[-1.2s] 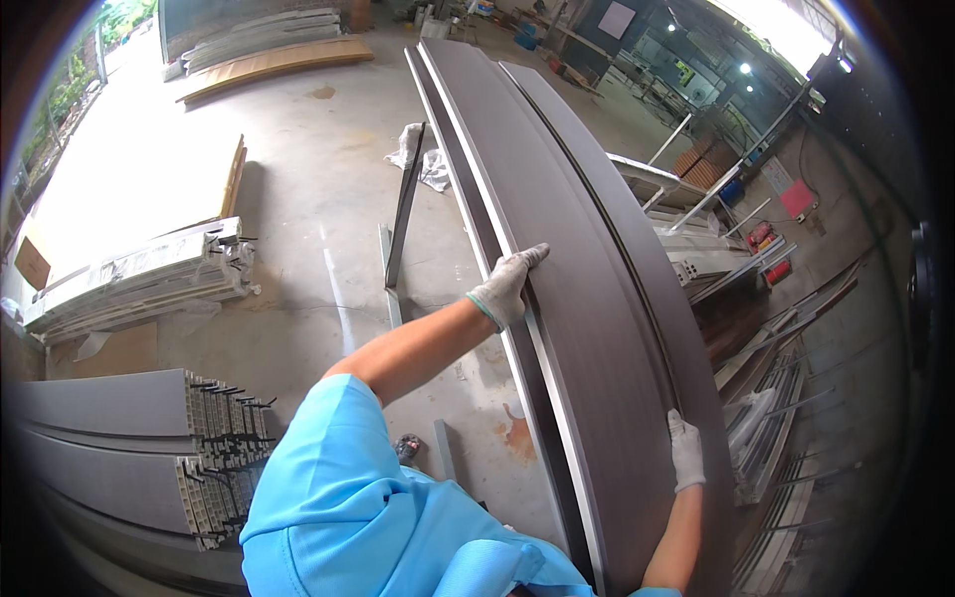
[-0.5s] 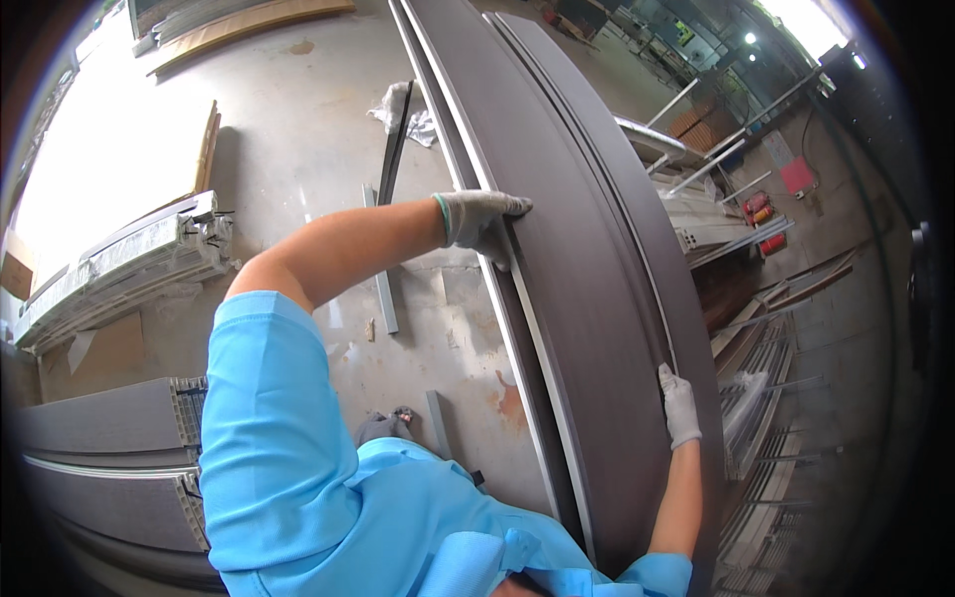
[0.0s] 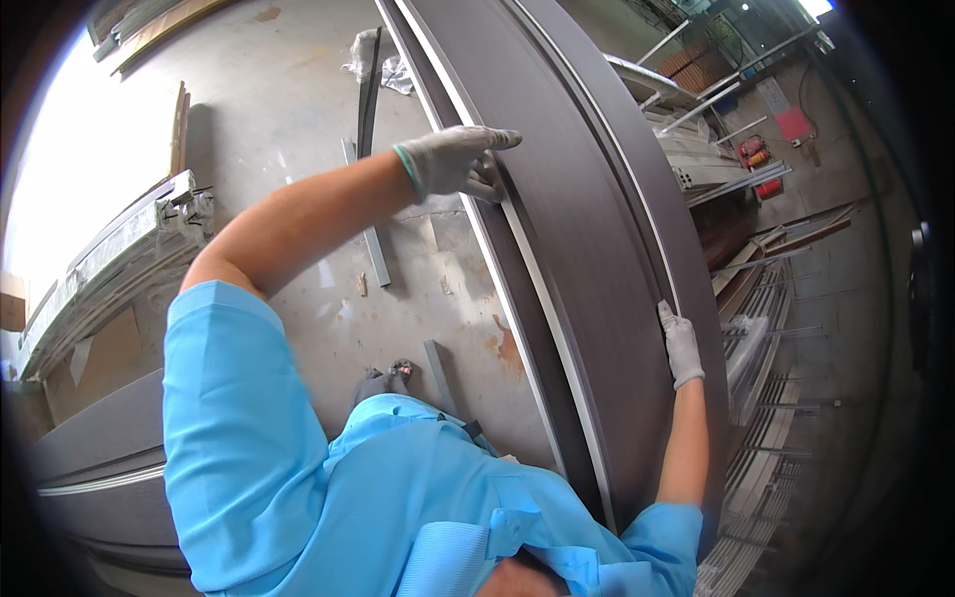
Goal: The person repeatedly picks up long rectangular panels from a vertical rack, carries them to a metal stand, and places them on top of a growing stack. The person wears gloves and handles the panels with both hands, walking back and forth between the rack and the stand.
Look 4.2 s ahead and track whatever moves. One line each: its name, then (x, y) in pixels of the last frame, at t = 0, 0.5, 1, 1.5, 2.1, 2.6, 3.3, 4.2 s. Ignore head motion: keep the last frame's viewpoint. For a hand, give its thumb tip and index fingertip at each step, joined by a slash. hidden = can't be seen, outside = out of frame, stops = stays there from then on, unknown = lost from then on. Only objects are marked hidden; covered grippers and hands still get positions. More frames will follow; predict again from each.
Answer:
long dark gray-brown panel: (576, 242) (565, 259) (532, 372) (613, 436) (613, 436) (613, 436) hidden hidden
left hand: (525, 136)/(505, 155) (482, 213)/(463, 205) (425, 179)/(459, 184) (504, 417)/(500, 419) (497, 531)/(491, 526) (536, 570)/(532, 565) outside outside
right hand: (662, 302)/(660, 328) (658, 303)/(654, 323) (632, 302)/(637, 307) (653, 563)/(660, 566) outside outside outside outside

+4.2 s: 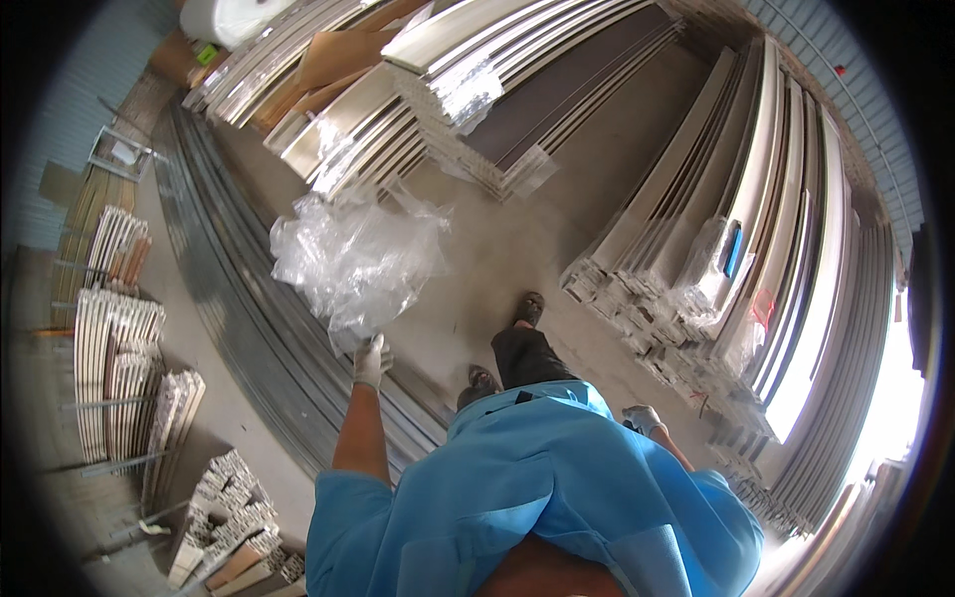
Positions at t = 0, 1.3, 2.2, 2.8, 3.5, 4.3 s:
long dark gray-brown panel: (567, 82) (567, 82) (557, 141) (568, 141) (578, 157) (593, 107)
clear plastic end wrap: hidden (483, 170) (504, 139) (508, 132) (412, 202) hidden
left hand: (380, 335)/(380, 336) (472, 175)/(477, 193) (487, 147)/(501, 162) (493, 137)/(501, 165) (381, 197)/(381, 204) (535, 115)/(531, 132)
right hand: (620, 412)/(620, 416) (557, 272)/(554, 279) (554, 161)/(551, 180) (560, 152)/(555, 177) (572, 165)/(566, 188) (571, 165)/(565, 187)

